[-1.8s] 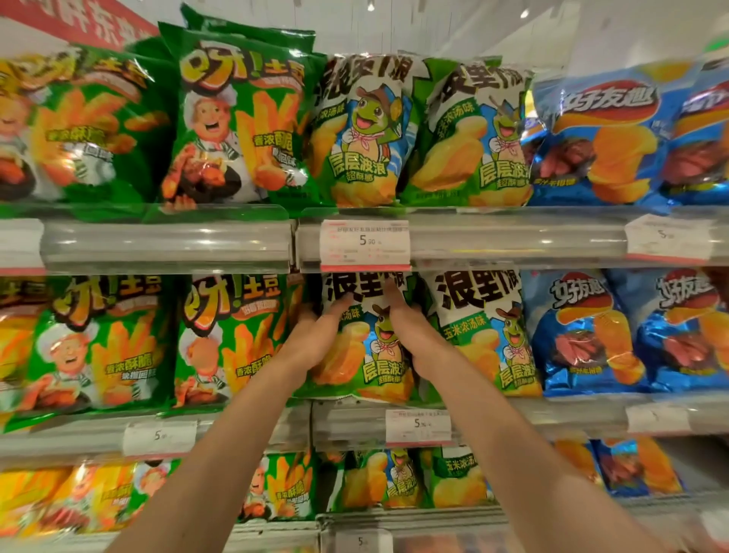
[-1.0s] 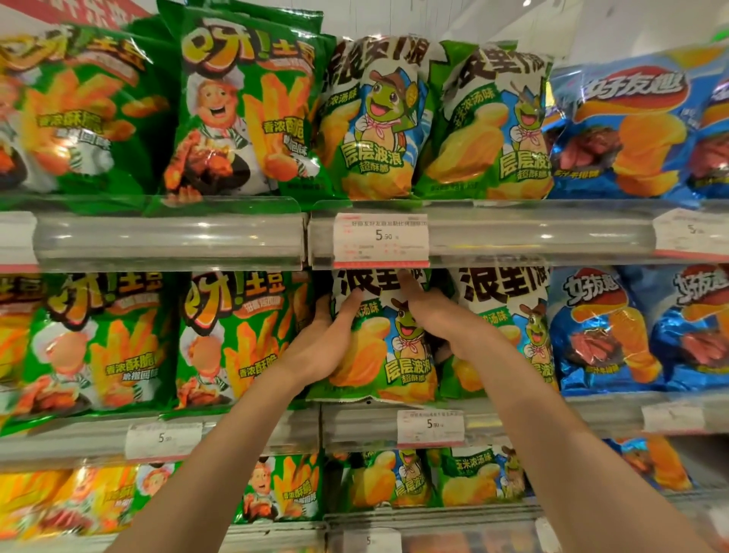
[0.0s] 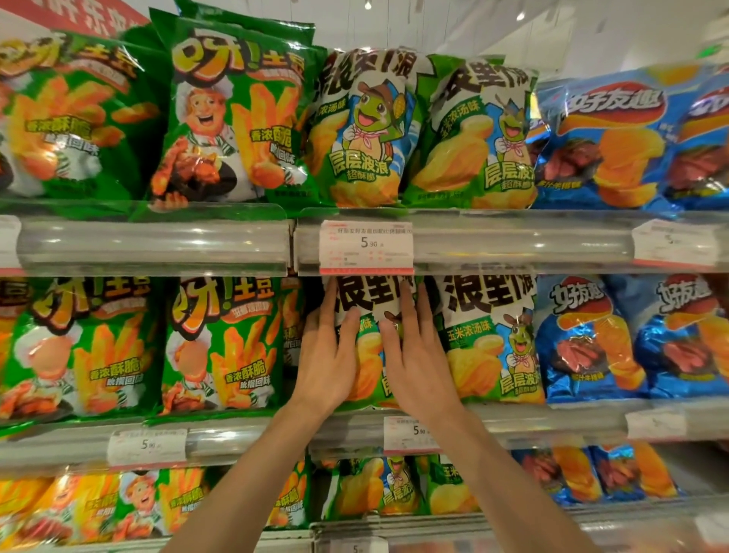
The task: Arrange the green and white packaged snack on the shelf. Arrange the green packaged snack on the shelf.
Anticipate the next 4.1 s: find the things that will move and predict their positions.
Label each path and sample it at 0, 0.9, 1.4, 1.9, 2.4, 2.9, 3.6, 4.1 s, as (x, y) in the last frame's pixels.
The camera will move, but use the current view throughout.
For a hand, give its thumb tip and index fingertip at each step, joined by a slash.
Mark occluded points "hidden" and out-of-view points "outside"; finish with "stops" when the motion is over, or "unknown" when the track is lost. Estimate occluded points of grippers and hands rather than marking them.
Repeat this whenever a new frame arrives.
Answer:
green potato stick bag: (224, 345) (224, 345) (224, 345) (224, 345) (228, 342) (238, 344) stops
left hand: (352, 308)/(331, 275) (276, 416)/(283, 384) (234, 413)/(239, 395) (156, 371)/(160, 347) (203, 323)/(184, 288) (200, 307)/(183, 278) (204, 281)/(197, 278) (204, 310)/(190, 307)
right hand: (387, 320)/(406, 280) (416, 448)/(408, 431) (392, 422)/(385, 407) (343, 396)/(332, 386) (230, 339)/(281, 316) (254, 299)/(294, 291) (262, 301)/(294, 303) (258, 310)/(287, 312)

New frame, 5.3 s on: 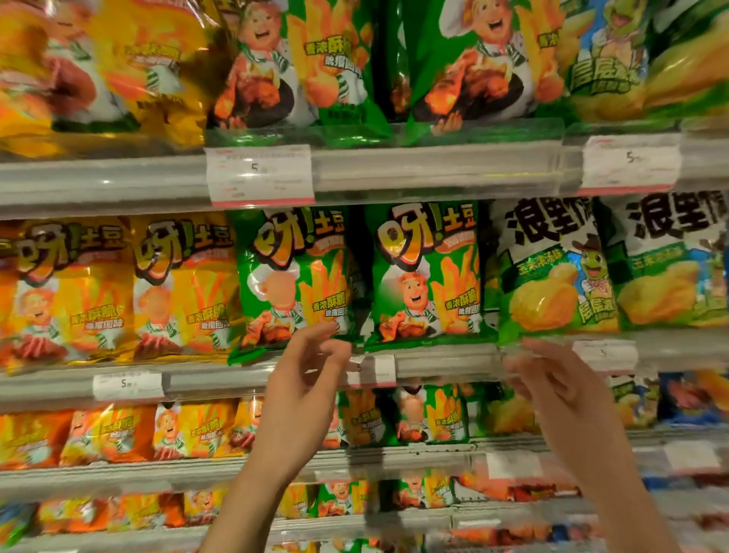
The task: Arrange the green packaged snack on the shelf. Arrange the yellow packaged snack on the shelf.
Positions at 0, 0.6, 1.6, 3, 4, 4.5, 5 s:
left hand: (344, 347)/(342, 329) (207, 336)/(207, 317) (254, 220)/(240, 239) (272, 262)/(239, 225) (241, 343)/(234, 304) (183, 411)/(183, 384) (72, 403)/(86, 380)
right hand: (520, 362)/(515, 346) (408, 358)/(406, 361) (308, 251)/(340, 245) (317, 257)/(357, 219) (382, 349)/(382, 322) (409, 429)/(411, 404) (284, 450)/(302, 418)

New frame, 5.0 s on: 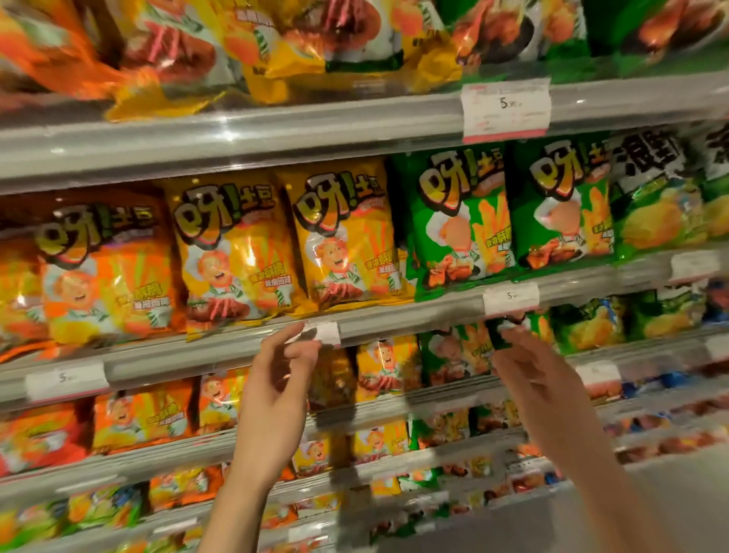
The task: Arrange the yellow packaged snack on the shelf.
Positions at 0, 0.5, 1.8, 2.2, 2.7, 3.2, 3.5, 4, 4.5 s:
left hand: (310, 345)/(308, 326) (309, 322)/(298, 296) (333, 209)/(282, 198) (323, 227)/(322, 213) (306, 252)/(292, 218) (282, 357)/(278, 335) (249, 340)/(253, 318) (155, 316)/(147, 285) (207, 232)/(164, 218)
right hand: (500, 360)/(500, 335) (434, 304)/(429, 304) (365, 209)/(397, 198) (362, 242)/(354, 230) (387, 264)/(389, 234) (449, 347)/(442, 330) (428, 357)/(425, 338) (286, 331)/(287, 313) (233, 225)/(284, 208)

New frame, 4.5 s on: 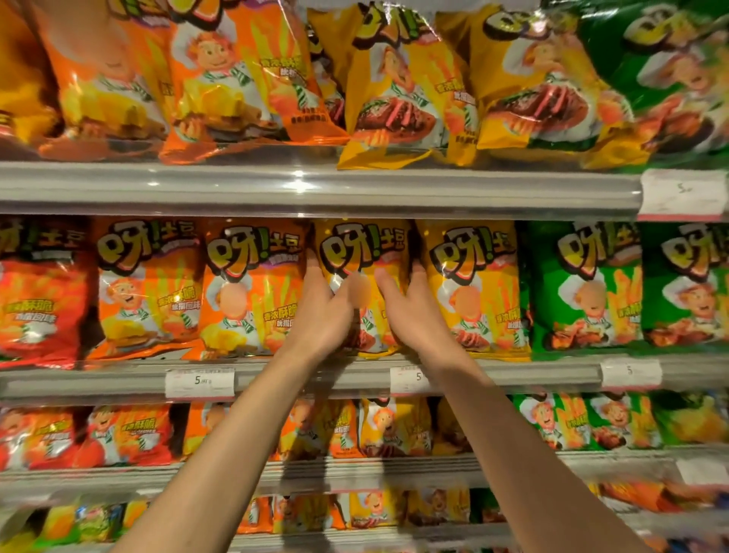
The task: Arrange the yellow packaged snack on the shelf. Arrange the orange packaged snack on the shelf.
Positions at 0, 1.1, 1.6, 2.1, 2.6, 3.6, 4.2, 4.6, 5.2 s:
yellow potato stick bag: (364, 287) (375, 289) stops
orange potato stick bag: (253, 287) (253, 287) (253, 287) (253, 287) (253, 287) (253, 287) (253, 287) (263, 293) (271, 293)
left hand: (358, 267)/(311, 247) (357, 257)/(328, 250) (359, 260)/(330, 227) (354, 254)/(334, 225) (360, 263)/(338, 229) (218, 368)/(219, 351) (222, 292)/(216, 262) (242, 269)/(234, 233) (244, 256)/(222, 235)
right hand: (382, 263)/(415, 252) (395, 259)/(423, 257) (430, 313)/(430, 271) (405, 280)/(411, 254) (399, 282)/(412, 253) (373, 417)/(376, 395) (289, 315)/(296, 291) (271, 277)/(316, 262) (287, 259)/(326, 255)

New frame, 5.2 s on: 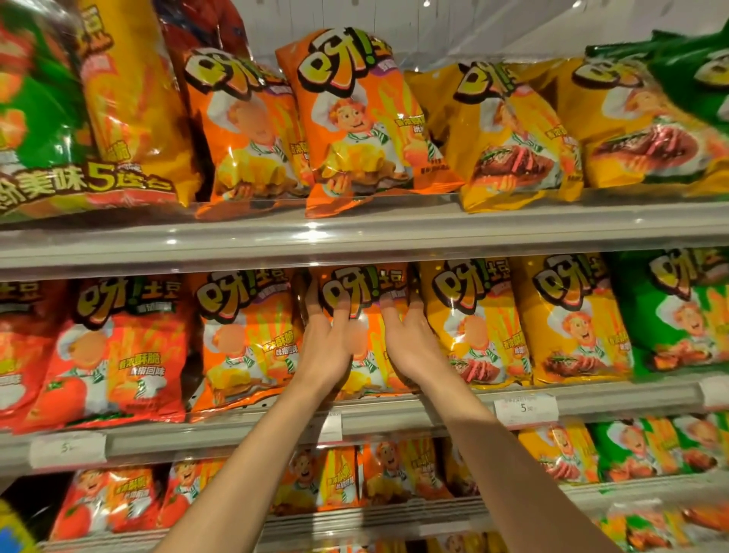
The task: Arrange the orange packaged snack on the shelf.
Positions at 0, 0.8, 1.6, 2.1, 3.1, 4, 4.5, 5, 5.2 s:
orange potato stick bag: (247, 339) (247, 339) (247, 339) (247, 339) (257, 333) (254, 338) (256, 340) (264, 337) (266, 337)
left hand: (343, 297)/(313, 277) (347, 303)/(341, 279) (307, 390)/(301, 361) (259, 406)/(264, 385) (244, 309)/(217, 294) (227, 296)/(207, 271) (233, 303)/(220, 274) (216, 307)/(206, 279) (226, 301)/(218, 273)
right hand: (386, 296)/(411, 290) (382, 321)/(375, 318) (443, 399)/(441, 378) (420, 422)/(422, 414) (273, 302)/(310, 299) (267, 307)/(295, 278) (267, 314)/(285, 287) (323, 315)/(341, 283) (315, 319)/(327, 286)

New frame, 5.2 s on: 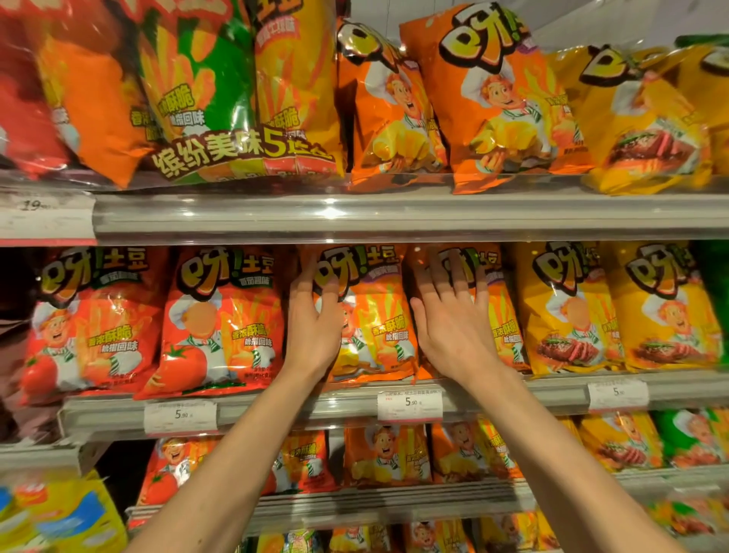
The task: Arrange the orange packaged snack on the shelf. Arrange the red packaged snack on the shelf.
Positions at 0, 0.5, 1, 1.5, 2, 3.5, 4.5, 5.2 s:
red potato stick bag: (222, 320) (222, 320) (222, 320) (222, 320) (222, 320) (233, 317) (241, 318) (249, 319)
left hand: (333, 278)/(319, 250) (333, 283)/(317, 257) (341, 289)/(320, 258) (286, 356)/(287, 329) (193, 376)/(201, 351) (206, 286)/(171, 247) (215, 299)/(197, 266) (229, 308)/(212, 268)
right hand: (416, 299)/(422, 267) (372, 310)/(384, 280) (381, 310)/(387, 283) (411, 365)/(405, 356) (370, 409)/(363, 402) (262, 311)/(295, 283) (250, 306)/(289, 273) (266, 326)/(291, 295)

